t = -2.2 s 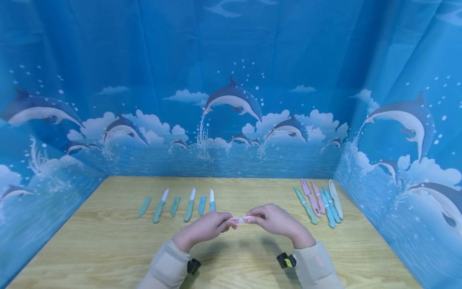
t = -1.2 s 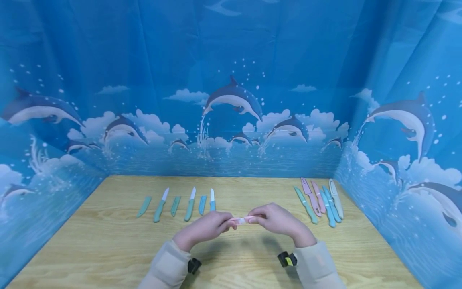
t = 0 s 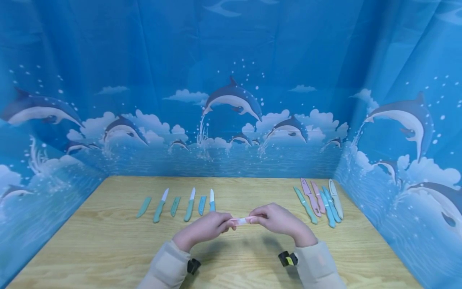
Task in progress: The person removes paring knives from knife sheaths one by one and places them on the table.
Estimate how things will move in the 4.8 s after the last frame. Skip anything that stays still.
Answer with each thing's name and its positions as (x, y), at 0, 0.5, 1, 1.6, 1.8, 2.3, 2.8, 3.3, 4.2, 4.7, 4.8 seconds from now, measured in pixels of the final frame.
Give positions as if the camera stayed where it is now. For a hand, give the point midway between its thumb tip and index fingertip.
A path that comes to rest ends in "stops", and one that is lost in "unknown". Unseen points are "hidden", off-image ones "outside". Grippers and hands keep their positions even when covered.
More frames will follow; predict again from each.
pink knife with white blade: (248, 220) (249, 220) (249, 220) (250, 220) (251, 220) (252, 219) (253, 219) (254, 219) (270, 193) (252, 192) (248, 194)
short pink sheath: (231, 222) (231, 221) (231, 221) (230, 221) (230, 221) (229, 221) (229, 221) (228, 221) (215, 199) (220, 193) (222, 194)
left hand: (235, 226) (235, 227) (234, 227) (234, 226) (233, 226) (232, 226) (232, 226) (231, 226) (217, 200) (224, 193) (224, 195)
right hand: (247, 221) (247, 221) (248, 221) (249, 221) (249, 221) (250, 221) (251, 220) (253, 220) (266, 195) (250, 193) (247, 195)

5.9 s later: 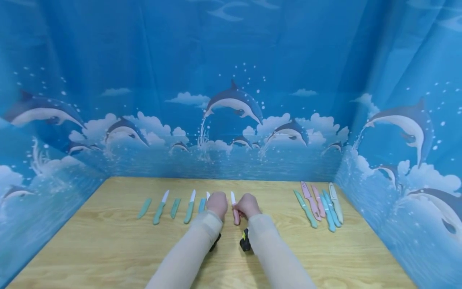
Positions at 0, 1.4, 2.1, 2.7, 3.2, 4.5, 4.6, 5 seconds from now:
green knife with white blade: (308, 213) (308, 213) (302, 209) (299, 210) (290, 203) (242, 229) stops
green sheath: (300, 198) hidden (295, 197) (292, 199) (281, 192) (229, 231) stops
left hand: (224, 202) (220, 210) (219, 211) (219, 210) (215, 191) (235, 231) (235, 232) (230, 236)
right hand: (234, 210) (285, 199) (294, 208) (295, 212) (289, 199) (237, 233) stops

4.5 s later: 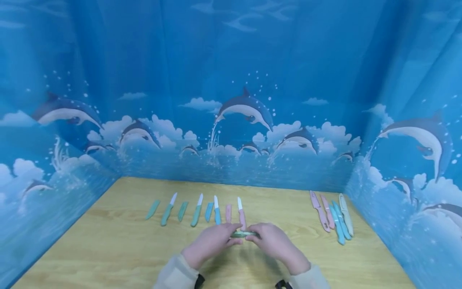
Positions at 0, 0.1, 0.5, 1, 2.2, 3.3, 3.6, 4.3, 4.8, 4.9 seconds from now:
right hand: (244, 239) (245, 239) (247, 239) (248, 240) (250, 240) (252, 241) (253, 241) stops

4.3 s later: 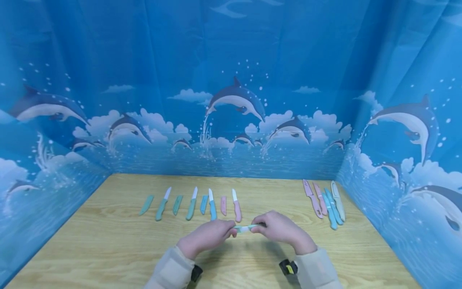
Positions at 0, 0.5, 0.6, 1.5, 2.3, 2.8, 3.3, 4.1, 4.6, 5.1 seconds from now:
green knife with white blade: (251, 227) (252, 227) (253, 227) (256, 226) (257, 225) (258, 225) (265, 214) (257, 202) (262, 204) (261, 207)
green sheath: (235, 229) (235, 228) (234, 228) (234, 229) (233, 228) (232, 227) (227, 221) (242, 202) (250, 202) (248, 207)
left hand: (236, 235) (236, 234) (235, 234) (234, 234) (233, 234) (232, 233) (228, 226) (244, 206) (251, 200) (247, 203)
right hand: (249, 231) (251, 231) (251, 230) (254, 230) (256, 229) (257, 228) (264, 218) (258, 207) (261, 205) (260, 209)

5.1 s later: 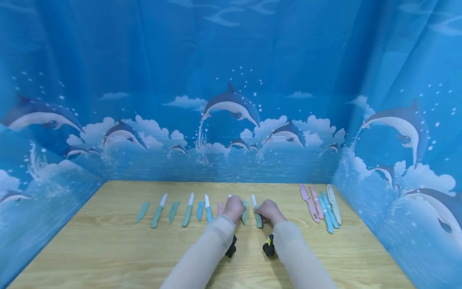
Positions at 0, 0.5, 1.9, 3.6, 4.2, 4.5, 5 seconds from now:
pink knife with steel blade: (311, 206) (311, 206) (311, 206) hidden (251, 221) (249, 228) (245, 230)
pink slotted sheath: (304, 192) (304, 192) (304, 192) hidden (237, 220) (235, 229) (233, 231)
left hand: (244, 208) (243, 209) (242, 206) (245, 194) (239, 212) (239, 225) (236, 235)
right hand: (256, 214) (255, 214) (294, 199) unknown

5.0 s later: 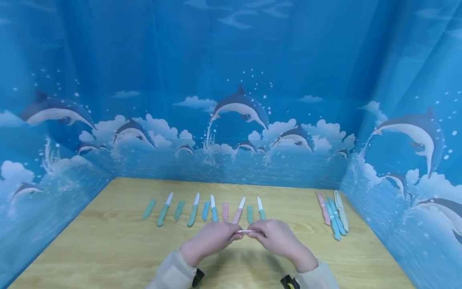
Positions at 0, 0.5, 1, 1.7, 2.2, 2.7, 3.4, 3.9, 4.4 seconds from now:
right hand: (246, 233) (247, 237) (248, 238) (250, 238) (251, 238) (252, 238) (254, 237) stops

